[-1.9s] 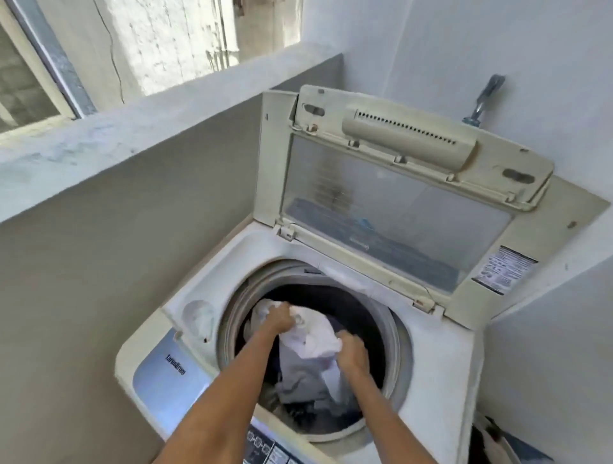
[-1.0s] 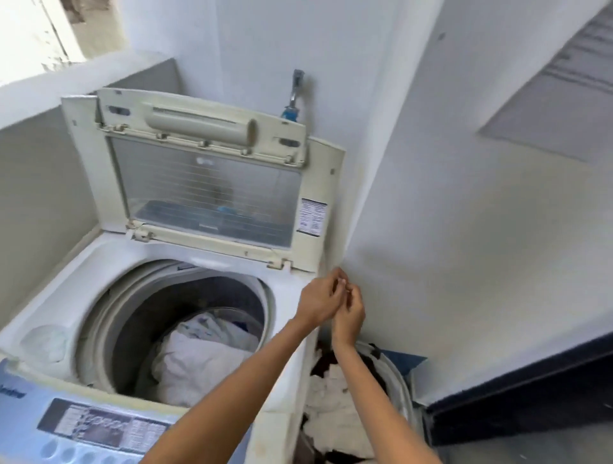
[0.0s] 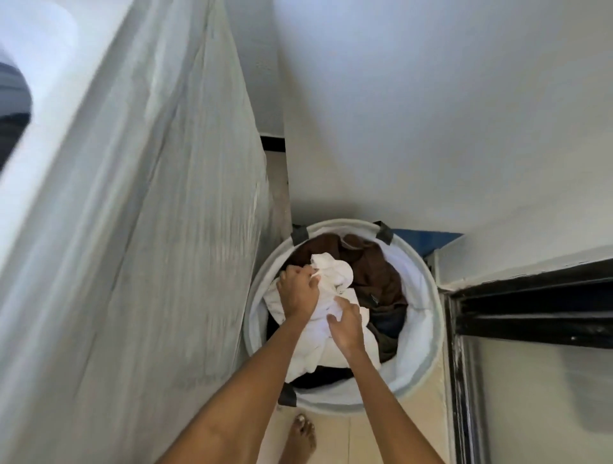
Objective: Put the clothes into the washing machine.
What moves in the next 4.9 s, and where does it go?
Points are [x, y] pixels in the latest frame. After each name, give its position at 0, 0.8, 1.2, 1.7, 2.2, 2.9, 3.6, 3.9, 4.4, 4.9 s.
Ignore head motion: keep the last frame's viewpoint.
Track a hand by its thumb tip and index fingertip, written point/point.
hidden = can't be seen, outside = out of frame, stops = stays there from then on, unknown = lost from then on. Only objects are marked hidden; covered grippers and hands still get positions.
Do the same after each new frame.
white shirt: [318, 320] hidden hidden hidden hidden hidden outside outside [45, 253] [23, 253]

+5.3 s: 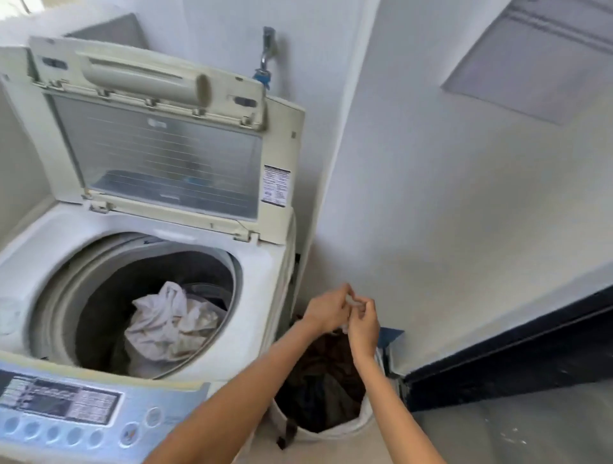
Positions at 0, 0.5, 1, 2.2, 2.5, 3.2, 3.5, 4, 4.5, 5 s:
brown jacket: [324, 359] [324, 359] [330, 344] [328, 359] [334, 350] [345, 333] [350, 328] [358, 323] [361, 347] [343, 364]
left hand: [348, 302]/[349, 295] [311, 377]/[292, 372] [294, 358]/[288, 355] [320, 357]/[316, 332] [317, 330]/[314, 329] [358, 263]/[356, 272] [403, 217]/[392, 219] [442, 101]/[436, 119] [362, 218]/[353, 216] [371, 222]/[386, 221]
right hand: [354, 307]/[351, 303] [327, 392]/[325, 390] [328, 386]/[326, 379] [344, 359]/[341, 368] [347, 346]/[347, 344] [367, 337]/[363, 318] [431, 280]/[426, 275] [405, 196]/[412, 216] [412, 238]/[419, 260] [372, 253]/[377, 223]

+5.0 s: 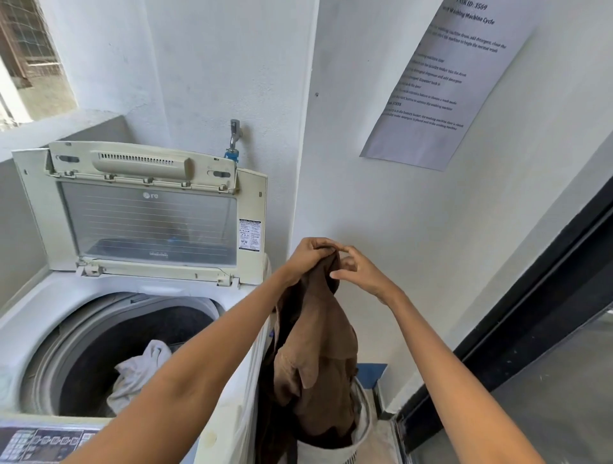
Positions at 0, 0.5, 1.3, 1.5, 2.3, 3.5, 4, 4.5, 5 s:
brown jacket: [316, 354] [312, 315] [351, 257] [339, 275] [359, 282] [357, 268] [369, 265] [245, 265] [44, 148]
left hand: [328, 251]/[339, 249] [330, 174]/[348, 165] [341, 28]/[345, 24] [332, 55]/[336, 50] [265, 140]/[263, 150] [360, 210]/[339, 179] [377, 127]/[348, 121] [275, 52]/[248, 51] outside
right hand: [331, 274]/[333, 252] [327, 253]/[323, 255] [391, 185]/[379, 178] [370, 236]/[361, 231] [463, 127]/[441, 122] [368, 113]/[365, 124] [349, 253]/[369, 210] [243, 190]/[249, 184] [117, 44]/[117, 26]

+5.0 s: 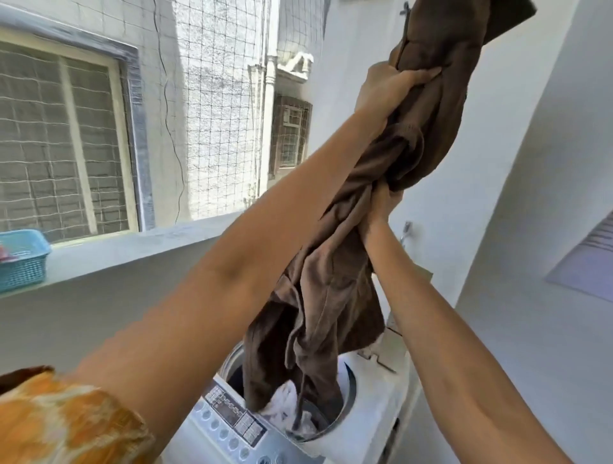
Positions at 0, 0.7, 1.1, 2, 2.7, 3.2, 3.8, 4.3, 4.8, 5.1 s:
brown jacket: [350, 230] [301, 290] [296, 324] [282, 363] [282, 407] [280, 417] [274, 393] stops
left hand: [437, 75]/[413, 76] [314, 195]/[304, 200] [310, 251]/[295, 247] [236, 304]/[240, 298] [282, 401]/[275, 395] [289, 389]/[284, 388] [398, 372]/[406, 369] outside outside outside
right hand: [373, 180]/[377, 172] [317, 260]/[335, 244] [323, 287]/[343, 272] [317, 342]/[340, 341] [276, 429]/[290, 408] [299, 402]/[308, 394] [404, 387]/[404, 379] outside outside outside

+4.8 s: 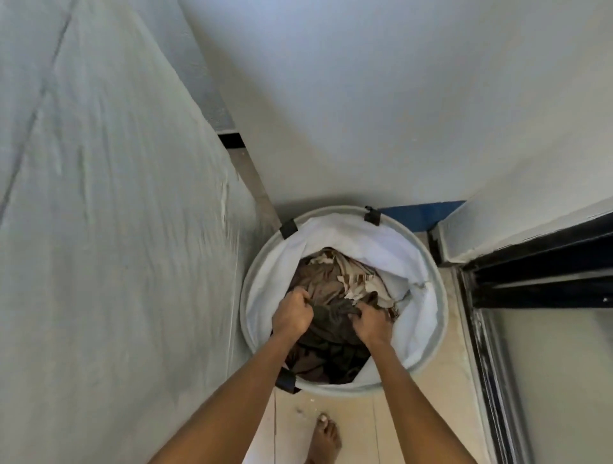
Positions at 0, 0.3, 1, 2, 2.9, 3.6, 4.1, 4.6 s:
dark grey shirt: [330, 335] [348, 313] hidden hidden hidden hidden hidden outside
left hand: [303, 303]/[306, 296] [358, 302]/[333, 257] unknown
right hand: [348, 312]/[353, 306] [352, 259]/[350, 266] unknown

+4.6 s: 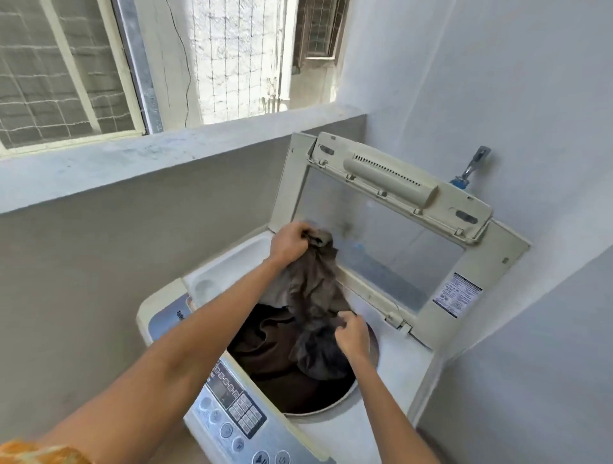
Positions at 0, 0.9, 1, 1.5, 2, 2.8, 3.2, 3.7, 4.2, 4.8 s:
dark grey shirt: [314, 306] [278, 328] stops
left hand: [302, 241]/[315, 233] [422, 332]/[425, 331] [467, 361]/[469, 359] outside outside [473, 446]/[474, 463] outside outside outside outside/[584, 294]
right hand: [342, 328]/[338, 314] [427, 358]/[423, 348] [475, 388]/[475, 377] outside outside outside outside outside outside outside

